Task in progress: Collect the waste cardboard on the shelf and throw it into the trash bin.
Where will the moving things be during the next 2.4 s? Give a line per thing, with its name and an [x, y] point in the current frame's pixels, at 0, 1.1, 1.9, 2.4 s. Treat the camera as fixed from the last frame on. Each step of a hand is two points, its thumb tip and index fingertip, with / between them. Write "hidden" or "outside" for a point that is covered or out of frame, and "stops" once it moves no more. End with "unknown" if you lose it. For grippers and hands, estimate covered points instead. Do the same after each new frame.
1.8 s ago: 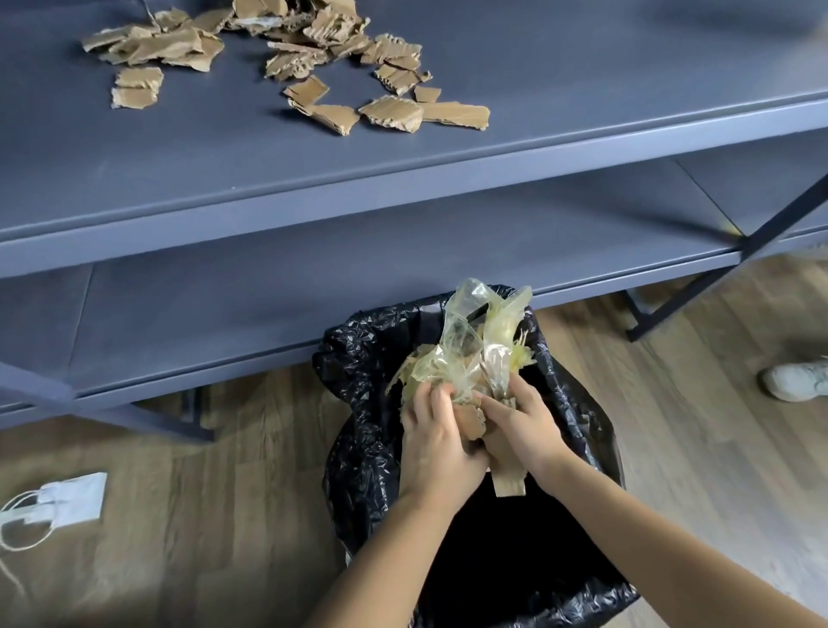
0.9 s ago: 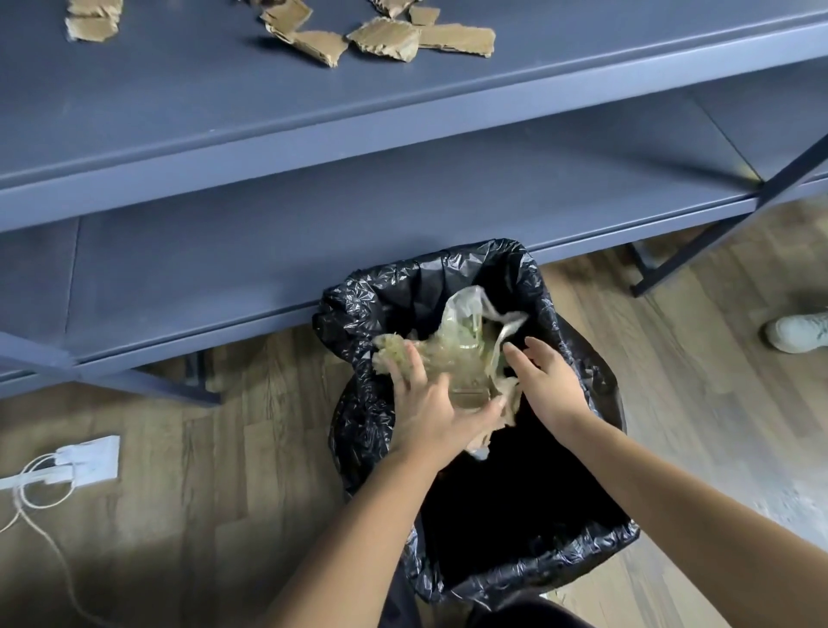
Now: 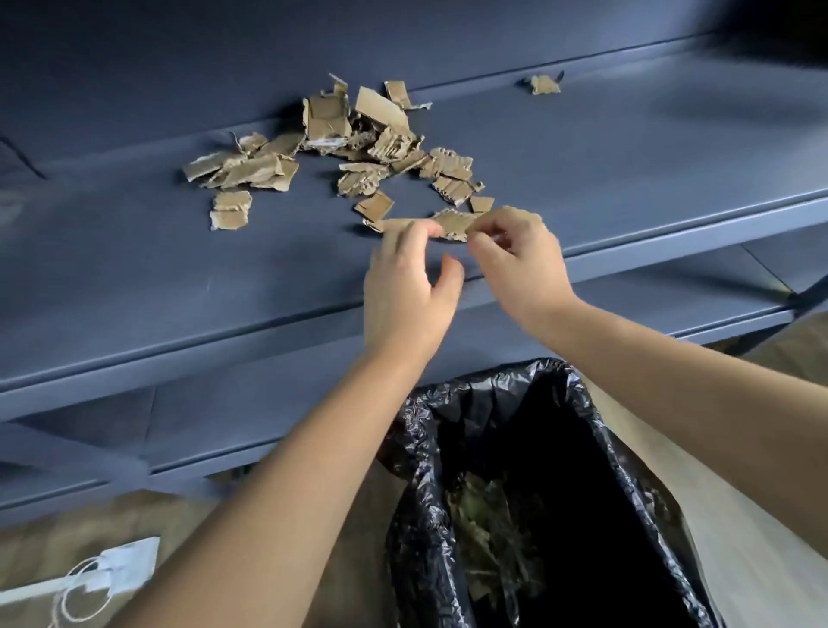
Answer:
large pile of cardboard scraps: [375, 158] [385, 159] [380, 159] [374, 178]
left hand: [452, 253]/[443, 234] [433, 199]/[419, 160] [438, 205]/[419, 184] [424, 211]/[388, 184]
right hand: [476, 232]/[461, 234] [529, 137]/[544, 128] [426, 100]/[427, 95] [341, 133]/[342, 128]

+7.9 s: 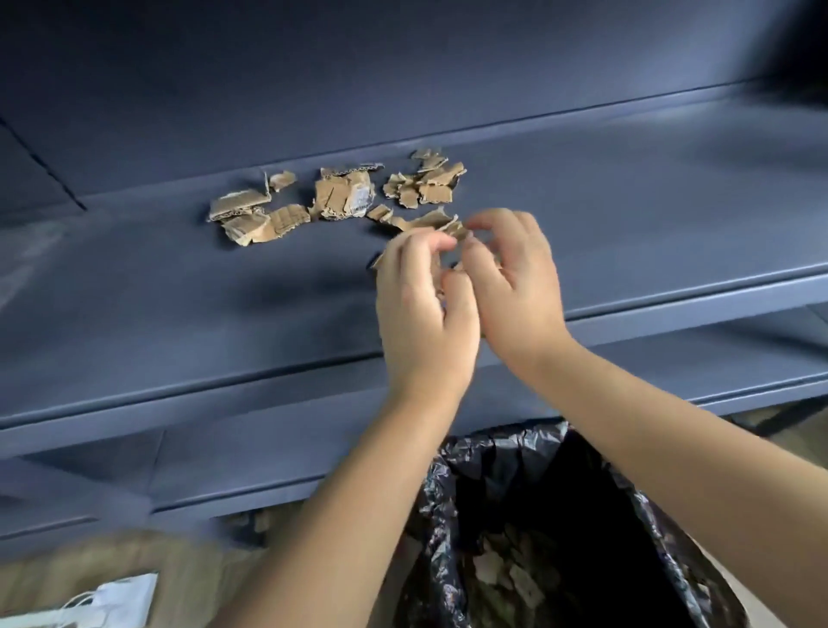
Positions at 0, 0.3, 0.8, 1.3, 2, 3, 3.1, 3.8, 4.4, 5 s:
large pile of cardboard scraps: [375, 205] [375, 205] [372, 208] [365, 198] [374, 220] [360, 225] [361, 222] [375, 240] [353, 234] [362, 204]
left hand: [440, 279]/[445, 252] [355, 234]/[332, 197] [319, 183]/[269, 153] [354, 195]/[352, 195] [393, 233]/[337, 176] [388, 237]/[373, 209] [392, 237]/[375, 202] [377, 232]/[367, 191] [381, 272]/[330, 184] [405, 231]/[385, 210]
right hand: [469, 236]/[447, 231] [385, 251]/[405, 215] [361, 255]/[374, 223] [355, 228]/[372, 189] [408, 134]/[420, 132] [349, 140]/[369, 154] [342, 150]/[358, 157] [386, 168]/[391, 156] [360, 224]/[358, 195] [362, 185]/[360, 199]

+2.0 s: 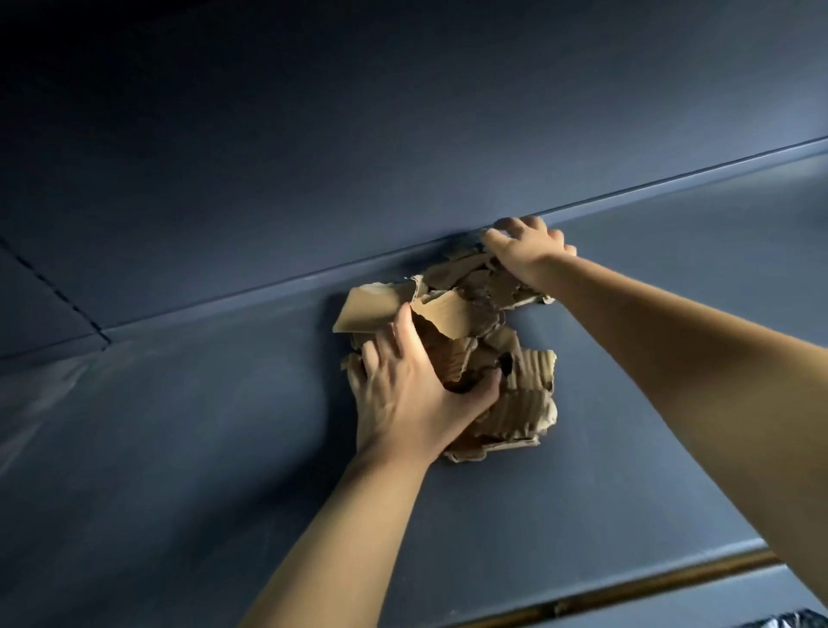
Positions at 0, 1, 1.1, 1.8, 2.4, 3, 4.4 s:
large pile of cardboard scraps: [455, 343] [440, 354] [443, 353] [474, 386] [437, 374] [460, 345] hidden
left hand: [502, 377]/[407, 294] [496, 383]/[454, 330] [502, 383]/[456, 321] [493, 392]/[453, 314] [486, 431]/[400, 307] [524, 377]/[477, 336] unknown
right hand: [484, 229]/[491, 222] [416, 246]/[433, 254] [411, 261]/[423, 261] [472, 280]/[470, 260] [441, 353]/[430, 311] [452, 312]/[452, 333] unknown

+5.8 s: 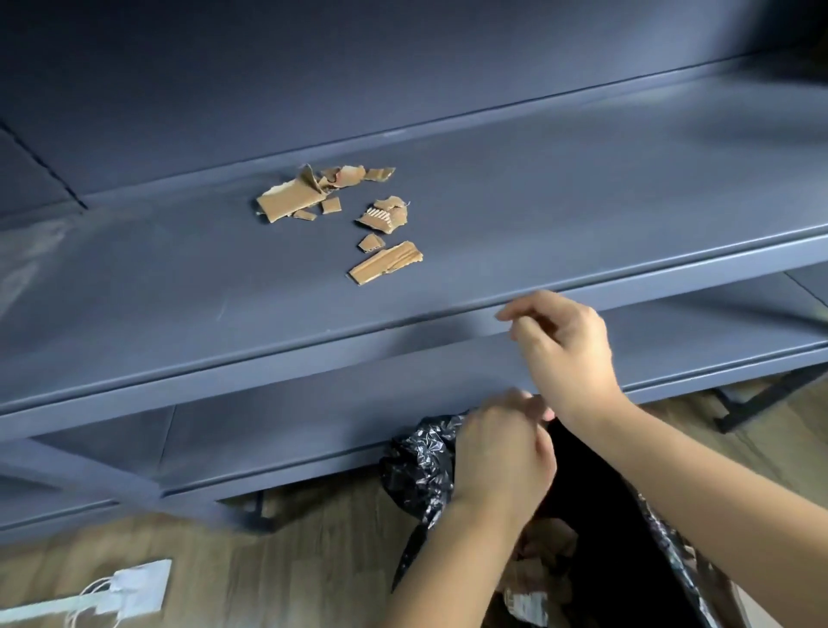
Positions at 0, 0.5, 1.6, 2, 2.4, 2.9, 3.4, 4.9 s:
small bunch of cardboard scraps: [347, 210] [347, 210] [363, 246] [361, 245] [359, 251] [371, 234] [350, 236] [385, 267]
left hand: [521, 421]/[540, 416] [390, 288]/[409, 281] [373, 199]/[377, 213] [402, 269]/[379, 261] [393, 262]/[378, 258] [401, 253]/[341, 183] [399, 249]/[344, 203] [420, 291]/[387, 248]
right hand: [522, 320]/[495, 319] [431, 267]/[403, 267] [376, 199]/[372, 173] [344, 174]/[360, 158] [298, 197]/[319, 202] [376, 178]/[378, 181] [338, 227]/[343, 220] [370, 259]/[352, 235]

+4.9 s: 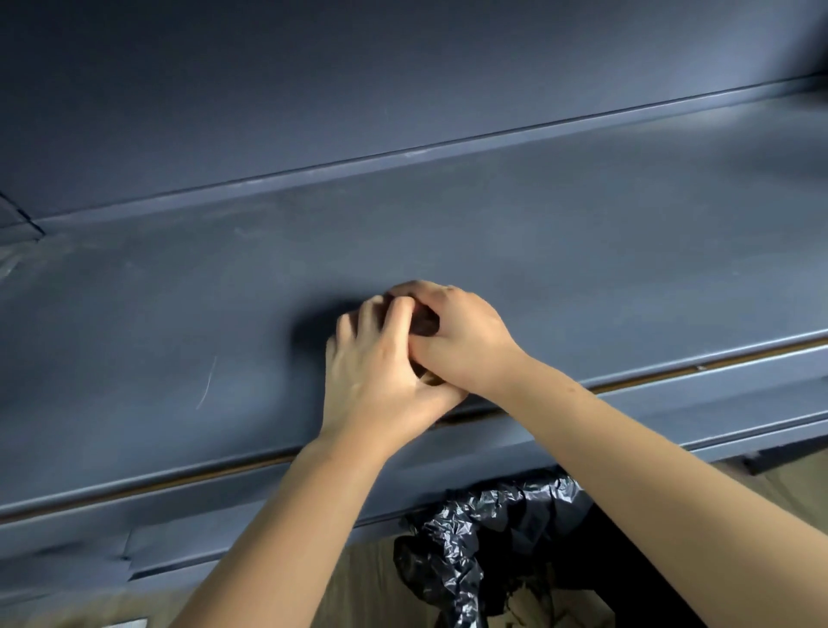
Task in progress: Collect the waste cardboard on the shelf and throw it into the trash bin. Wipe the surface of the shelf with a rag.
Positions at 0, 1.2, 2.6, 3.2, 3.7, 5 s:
small bunch of cardboard scraps: [420, 339] [636, 626] outside outside hidden hidden
left hand: [466, 371]/[421, 310] outside/[659, 594] outside unknown
right hand: [400, 326]/[376, 291] [644, 608]/[622, 603] outside unknown

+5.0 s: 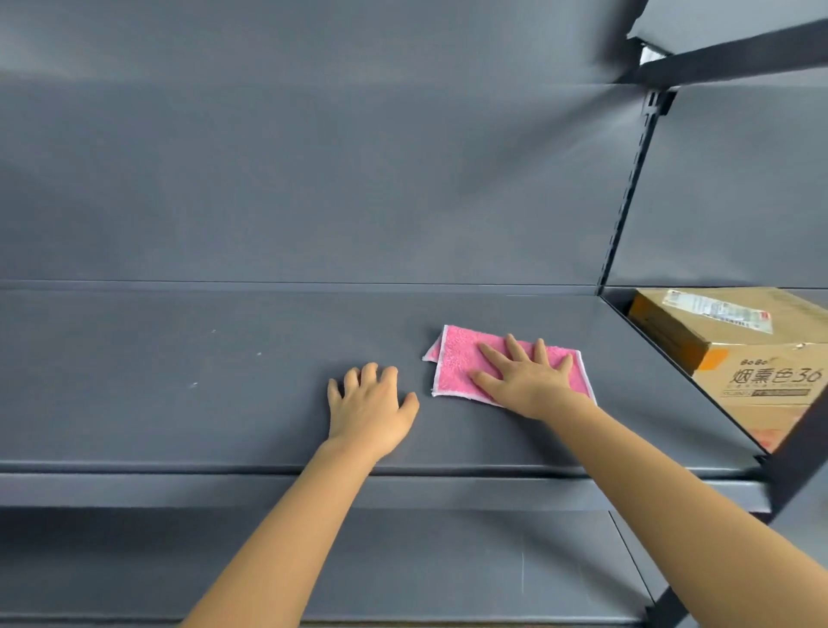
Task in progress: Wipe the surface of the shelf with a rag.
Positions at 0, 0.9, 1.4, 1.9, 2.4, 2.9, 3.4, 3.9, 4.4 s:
pink rag: [508, 368] [626, 357] [556, 311] [509, 377] [502, 406] [462, 309] [372, 325] [352, 423] [481, 366]
left hand: [407, 390]/[393, 371] [458, 364]/[441, 350] [457, 362]/[440, 345] [442, 350]/[424, 334] [341, 371]/[325, 355] [337, 371]/[327, 352] [328, 366]/[311, 342] [264, 357]/[259, 338] [229, 381]/[221, 362]
right hand: [470, 370]/[479, 338] [581, 350]/[598, 326] [522, 311]/[537, 295] [466, 379]/[471, 343] [460, 406]/[474, 364] [431, 310]/[451, 294] [341, 330]/[358, 306] [315, 426]/[331, 377] [444, 365]/[466, 335]

